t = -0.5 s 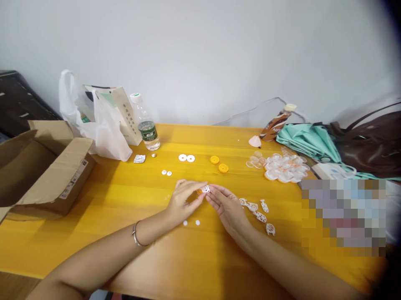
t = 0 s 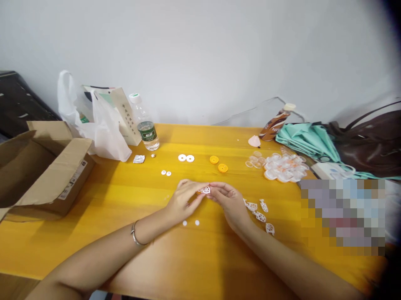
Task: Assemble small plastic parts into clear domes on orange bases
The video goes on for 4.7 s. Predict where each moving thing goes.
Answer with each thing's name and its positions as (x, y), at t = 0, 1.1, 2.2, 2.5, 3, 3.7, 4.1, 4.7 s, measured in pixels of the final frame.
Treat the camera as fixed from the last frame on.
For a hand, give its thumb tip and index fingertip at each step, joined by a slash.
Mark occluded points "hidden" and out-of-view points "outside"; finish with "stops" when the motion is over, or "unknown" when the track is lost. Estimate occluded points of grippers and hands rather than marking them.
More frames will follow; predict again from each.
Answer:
white openwork plastic piece: (206, 190) (205, 190) (237, 170) (238, 168) (219, 171) (201, 195) (200, 195) (199, 198)
white openwork plastic piece: hidden hidden (237, 208) (224, 205) (205, 201) (193, 190) (193, 192) (196, 198)
left hand: (202, 195)/(210, 185) (205, 193)/(205, 190) (227, 217)/(231, 206) (239, 211)/(237, 211) (208, 206)/(207, 202) (194, 196)/(195, 187) (194, 197)/(197, 189) (197, 202)/(202, 195)
right hand: (210, 188)/(211, 185) (209, 192)/(222, 192) (239, 167)/(238, 162) (240, 167)/(244, 167) (223, 174)/(223, 168) (203, 199)/(202, 193) (202, 201)/(201, 194) (202, 202)/(204, 192)

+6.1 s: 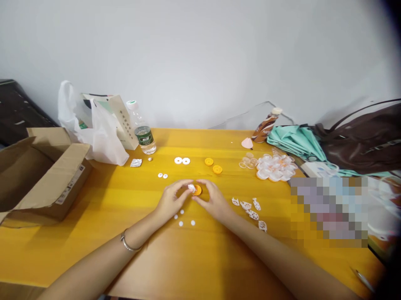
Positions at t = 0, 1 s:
left hand: (191, 190)/(194, 183) (197, 189)/(199, 190)

